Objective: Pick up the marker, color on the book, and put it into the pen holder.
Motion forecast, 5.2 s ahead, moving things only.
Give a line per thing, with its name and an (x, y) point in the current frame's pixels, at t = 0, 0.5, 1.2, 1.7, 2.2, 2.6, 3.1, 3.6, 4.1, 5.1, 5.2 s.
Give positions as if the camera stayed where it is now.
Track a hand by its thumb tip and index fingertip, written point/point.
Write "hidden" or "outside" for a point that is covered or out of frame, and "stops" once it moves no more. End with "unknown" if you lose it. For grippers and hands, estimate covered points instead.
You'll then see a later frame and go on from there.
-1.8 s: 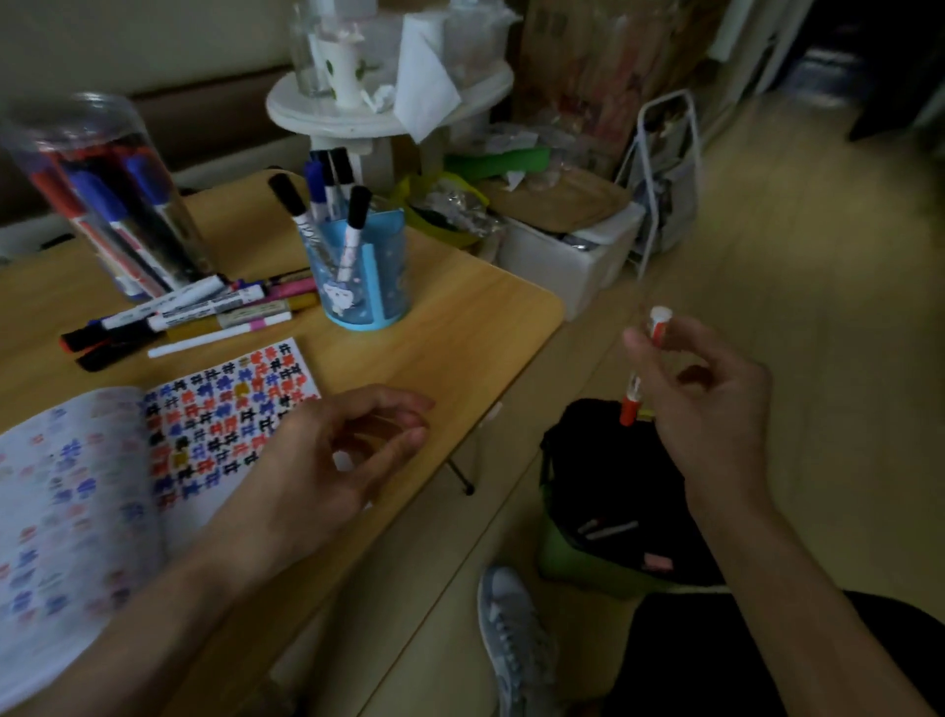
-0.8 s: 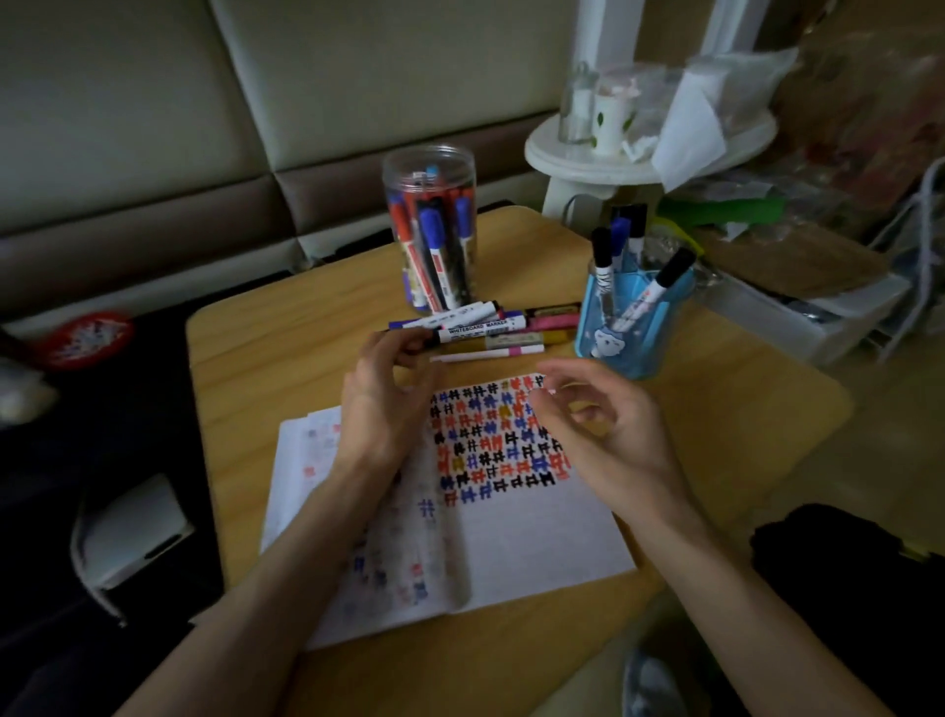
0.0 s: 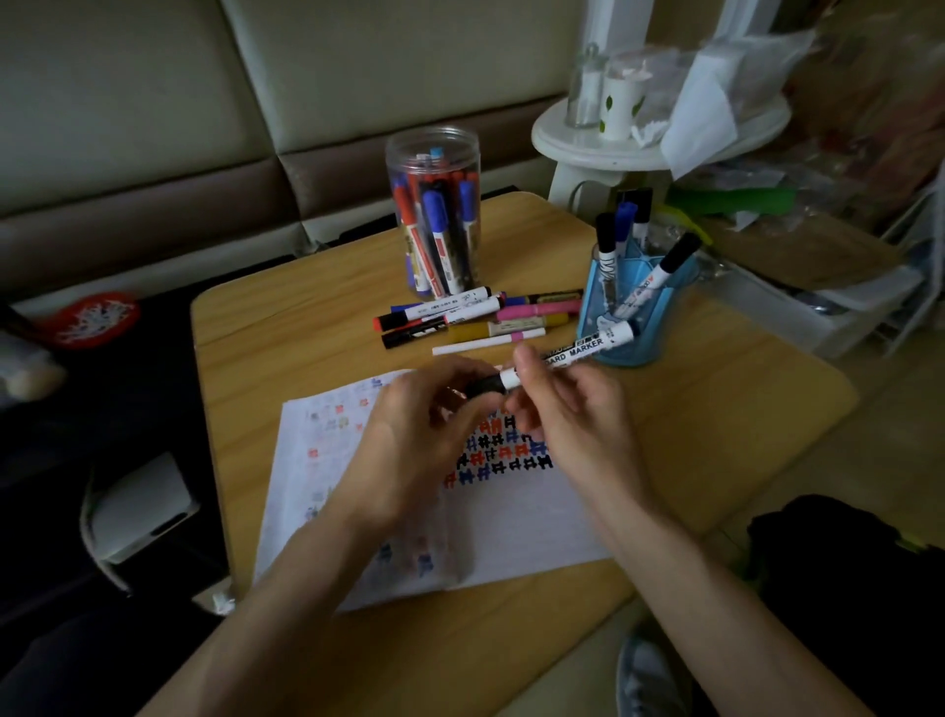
white whiteboard marker with black cap: (552, 361) (677, 363) (624, 405) (624, 407) (627, 407) (635, 403) (643, 396) (588, 413) (595, 413) (609, 268) (615, 264)
left hand: (501, 394)/(504, 381) (462, 421)/(475, 418) (480, 429)/(486, 420) (482, 428)/(488, 419) (481, 424)/(488, 406) (470, 425)/(479, 396) (494, 443)/(500, 410) (509, 454)/(517, 414) (513, 446)/(530, 423) (587, 268)/(594, 242) (598, 262)/(607, 237)
right hand: (522, 355)/(515, 404) (634, 360)/(618, 390) (565, 429)/(573, 429) (566, 434)/(574, 433) (566, 435)/(572, 437) (572, 432)/(579, 435) (577, 418)/(575, 418) (556, 427)/(543, 420) (550, 434)/(539, 431) (643, 338)/(716, 258) unknown

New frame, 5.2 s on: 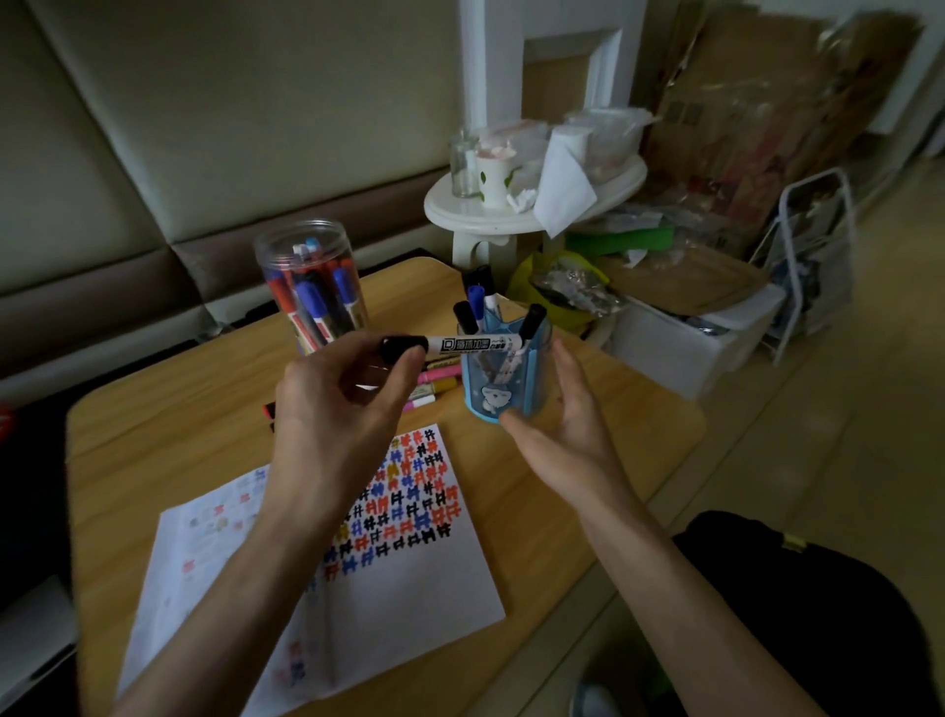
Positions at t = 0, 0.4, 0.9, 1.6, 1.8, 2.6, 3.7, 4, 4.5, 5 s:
white whiteboard marker with black cap: (458, 344) (476, 352) (468, 342) (497, 323) (489, 336) stops
thin white pen with pink band: (418, 402) (418, 402) (418, 402) (418, 402) (418, 402) (394, 416) (425, 441) (494, 409) (523, 452) (522, 458)
left hand: (420, 356)/(423, 334) (442, 364)/(441, 340) (442, 346)/(437, 325) (501, 352)/(498, 308) (467, 382)/(475, 341) (341, 436)/(333, 432) (371, 523)/(381, 521) (342, 517)/(352, 544) (338, 529)/(350, 533) (356, 531)/(364, 526)

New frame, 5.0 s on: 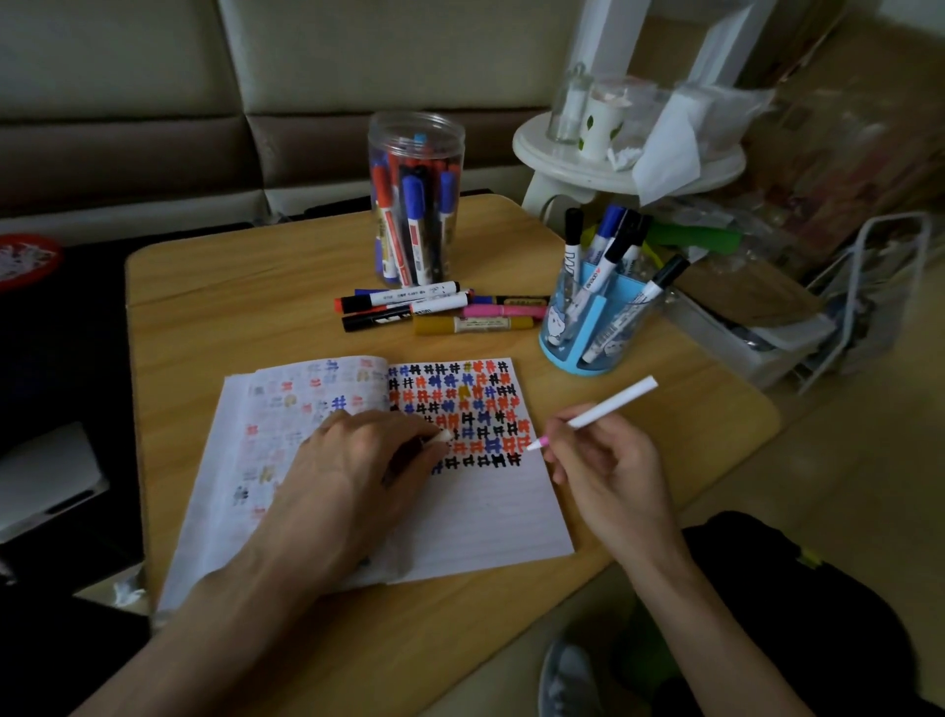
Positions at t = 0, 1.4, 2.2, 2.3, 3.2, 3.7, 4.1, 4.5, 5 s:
thin white pen with pink band: (594, 412) (591, 412) (539, 427) (542, 423) outside hidden hidden hidden hidden
left hand: (448, 436)/(446, 435) (454, 452)/(459, 423) (456, 460)/(465, 449) (463, 456)/(469, 443) (716, 538)/(706, 511) (620, 496)/(641, 475) (464, 419)/(478, 408) (433, 348)/(428, 307) (442, 343)/(425, 324)
right hand: (546, 431)/(546, 428) (540, 430)/(542, 425) (503, 451)/(495, 436) (504, 445)/(496, 432) (847, 520)/(834, 522) (785, 500)/(807, 470) (539, 413)/(552, 388) (465, 364)/(478, 337) (477, 358)/(486, 332)

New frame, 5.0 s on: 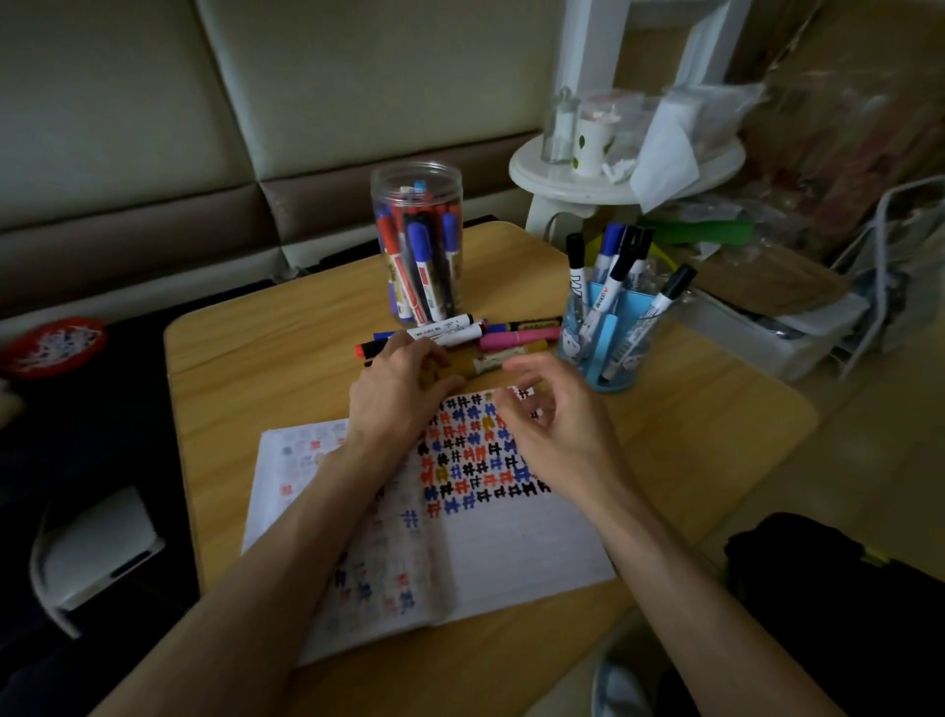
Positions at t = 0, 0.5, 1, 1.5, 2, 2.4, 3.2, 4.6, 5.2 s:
yellow permanent marker: (492, 361) (501, 383) (517, 408) (529, 413) (520, 430) (563, 402) (649, 436) (637, 441) (636, 442)
left hand: (461, 376)/(444, 359) (446, 424)/(442, 392) (461, 454)/(467, 429) (468, 451)/(478, 471) (481, 479)/(479, 447) (457, 460)/(468, 475) (469, 497)/(461, 472) stops
right hand: (497, 389)/(503, 363) (478, 381)/(474, 408) (471, 406)/(481, 448) (492, 412)/(501, 456) (495, 426)/(497, 457) (544, 388)/(533, 414) (606, 432)/(604, 457) (592, 448)/(597, 458) (589, 452)/(593, 462)

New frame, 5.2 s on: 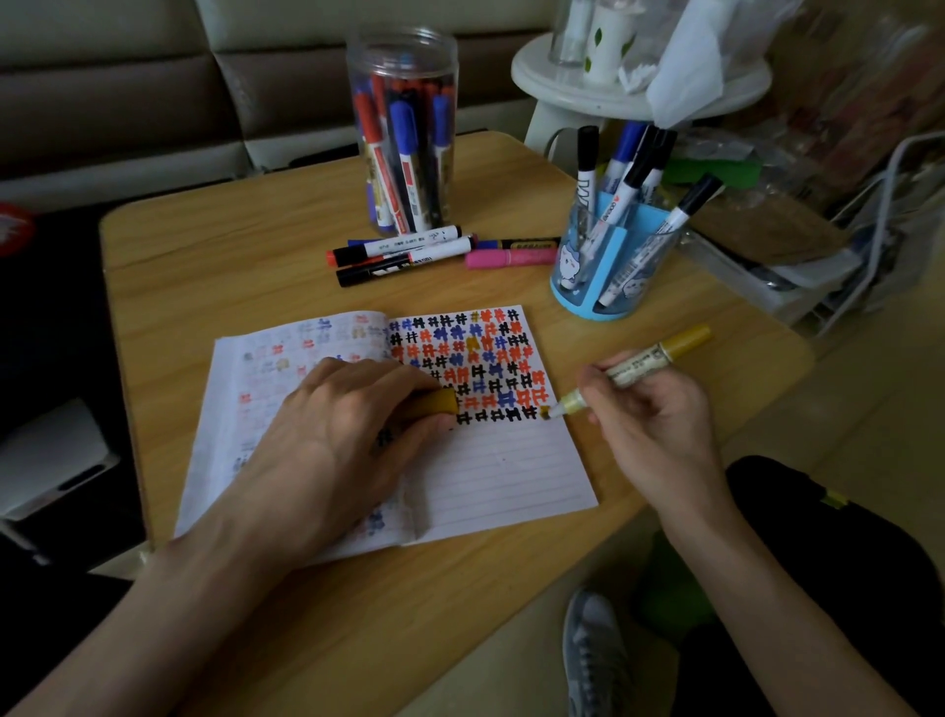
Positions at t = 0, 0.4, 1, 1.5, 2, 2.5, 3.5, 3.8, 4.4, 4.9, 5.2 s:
yellow permanent marker: (631, 370) (638, 365) (607, 337) (539, 321) (482, 334) (483, 348) (602, 202) (623, 173) (621, 227) (620, 216) (620, 216)
left hand: (449, 414)/(438, 390) (450, 416)/(439, 392) (435, 404)/(448, 362) (421, 386)/(414, 347) (404, 373)/(413, 332) (409, 379)/(422, 336) (598, 198)/(573, 169) (638, 156)/(636, 134) (648, 206)/(631, 163) (459, 272)/(447, 247) (372, 289)/(354, 255)
right hand: (581, 376)/(584, 386) (589, 368)/(590, 379) (567, 337)/(563, 349) (523, 303)/(502, 320) (470, 337)/(454, 348) (466, 360)/(453, 361) (612, 282)/(689, 215) (616, 284)/(694, 209) (615, 288)/(688, 217) (588, 307)/(623, 256) (542, 312)/(565, 268)

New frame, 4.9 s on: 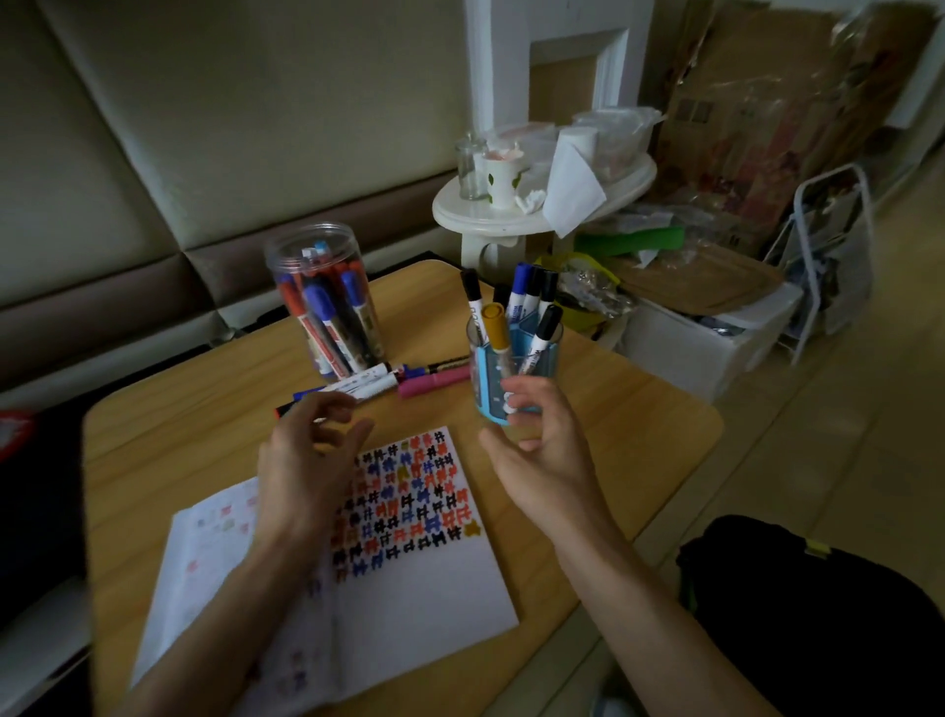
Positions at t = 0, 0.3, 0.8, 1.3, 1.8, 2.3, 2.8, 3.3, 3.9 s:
black and white marker: (359, 393) (359, 393) (352, 407) (415, 440) (435, 459) (448, 463) (438, 456) (419, 461) (467, 451)
left hand: (370, 418)/(356, 399) (304, 442)/(285, 416) (300, 436)/(289, 422) (339, 503)/(347, 474) (338, 525)/(359, 505) (348, 525)/(367, 538) (356, 516)/(364, 497) (320, 523)/(335, 523) (299, 561)/(318, 545)
right hand: (480, 431)/(499, 383) (443, 442)/(454, 401) (413, 454)/(421, 411) (367, 457)/(367, 471) (361, 484)/(366, 508) (369, 500)/(369, 499) (372, 477)/(378, 498) (349, 477)/(353, 511) (387, 482)/(393, 498)

